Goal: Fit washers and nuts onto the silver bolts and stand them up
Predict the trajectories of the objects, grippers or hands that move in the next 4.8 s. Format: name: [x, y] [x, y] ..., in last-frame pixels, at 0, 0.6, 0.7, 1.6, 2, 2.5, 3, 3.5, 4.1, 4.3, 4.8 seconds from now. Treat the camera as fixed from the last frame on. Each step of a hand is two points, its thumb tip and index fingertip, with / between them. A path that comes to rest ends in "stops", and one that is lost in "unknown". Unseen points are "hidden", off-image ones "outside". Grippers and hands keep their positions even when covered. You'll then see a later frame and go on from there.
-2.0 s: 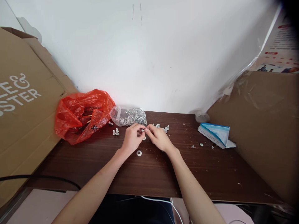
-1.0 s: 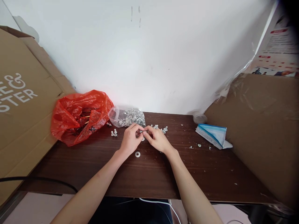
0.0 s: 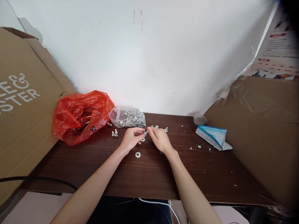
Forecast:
left hand: [146, 135]/[146, 131] [149, 133]/[146, 131] [149, 134]/[146, 132] [145, 130]/[144, 125] [143, 132]/[145, 129] [143, 129]/[144, 127] [142, 130]/[143, 130] [143, 130]/[143, 130] [145, 131]/[144, 128] stops
right hand: [148, 128]/[152, 137] [150, 126]/[152, 135] [150, 127]/[152, 135] [146, 132]/[146, 133] [145, 134]/[145, 131] [147, 133]/[143, 130] [145, 133]/[142, 129] [146, 130]/[145, 129] [147, 128]/[148, 127] stops

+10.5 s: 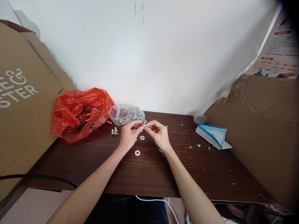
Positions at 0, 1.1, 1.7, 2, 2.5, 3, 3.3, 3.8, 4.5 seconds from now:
silver bolt with washer and nut: [144, 124] [148, 129] [149, 134] [149, 135] [145, 127] [147, 130] [148, 129] [149, 129] [145, 126]
left hand: [144, 127]/[144, 122] [146, 129]/[148, 125] [149, 133]/[151, 130] [150, 135]/[152, 132] [145, 128]/[145, 125] [147, 129]/[148, 127] [147, 127]/[148, 127] [148, 130]/[148, 127] [143, 125]/[143, 124]
right hand: [145, 128]/[146, 127] [148, 125]/[147, 129] [148, 125]/[151, 135] [148, 125]/[150, 139] [147, 128]/[146, 126] [148, 123]/[150, 136] [149, 123]/[152, 137] [149, 123]/[152, 137] [144, 129]/[145, 125]

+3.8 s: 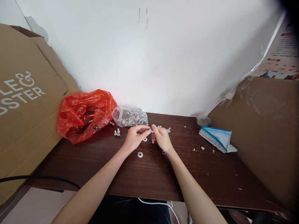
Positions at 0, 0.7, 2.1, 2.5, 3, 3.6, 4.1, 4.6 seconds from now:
left hand: [151, 132]/[151, 128] [146, 127]/[146, 125] [146, 128]/[145, 124] [149, 129]/[148, 126] [148, 127]/[148, 125] [146, 127]/[145, 125] [147, 129]/[144, 127] [147, 126]/[145, 128]
right hand: [152, 124]/[154, 139] [147, 130]/[147, 127] [148, 130]/[145, 128] [147, 132]/[144, 130] [148, 132]/[145, 129] [148, 131]/[146, 128] [148, 131]/[145, 128] [150, 130]/[146, 127]

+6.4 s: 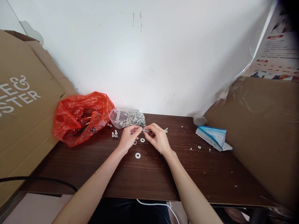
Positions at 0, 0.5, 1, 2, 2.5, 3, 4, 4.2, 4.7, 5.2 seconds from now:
left hand: [143, 129]/[143, 128] [143, 129]/[144, 127] [143, 129]/[143, 130] [143, 129]/[143, 128] [143, 131]/[143, 129] [143, 128]/[143, 129] [147, 131]/[146, 129] stops
right hand: [146, 133]/[143, 130] [146, 133]/[144, 131] [145, 133]/[144, 131] [145, 133]/[144, 131] [145, 133]/[143, 131] [144, 133]/[142, 131] [148, 127]/[148, 137] [148, 126]/[148, 138] [147, 127]/[150, 138] [145, 128]/[147, 136]

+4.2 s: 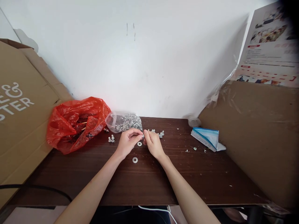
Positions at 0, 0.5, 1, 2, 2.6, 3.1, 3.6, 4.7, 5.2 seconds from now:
silver bolt with washer and nut: [143, 136] [143, 136] [141, 135] [157, 135] stops
silver bolt: [113, 137] [113, 137] [113, 137] hidden hidden hidden hidden [137, 137] [136, 138]
flat silver washer: [132, 147] [132, 147] [132, 147] [132, 147] [132, 147] [132, 147] [132, 147] [145, 131] [137, 138]
left hand: [144, 136]/[143, 135] [145, 137]/[143, 135] [143, 136]/[140, 134] [123, 137]/[129, 134] [121, 139]/[126, 136] [120, 139]/[125, 137] [118, 138]/[123, 131] [135, 139]/[140, 123] [136, 142]/[138, 123]
right hand: [145, 130]/[145, 142] [143, 131]/[147, 142] [142, 132]/[144, 140] [156, 130]/[156, 130] [157, 130]/[156, 131] [159, 128]/[157, 128] [134, 146]/[131, 142] [147, 129]/[145, 133] [139, 139]/[136, 139]

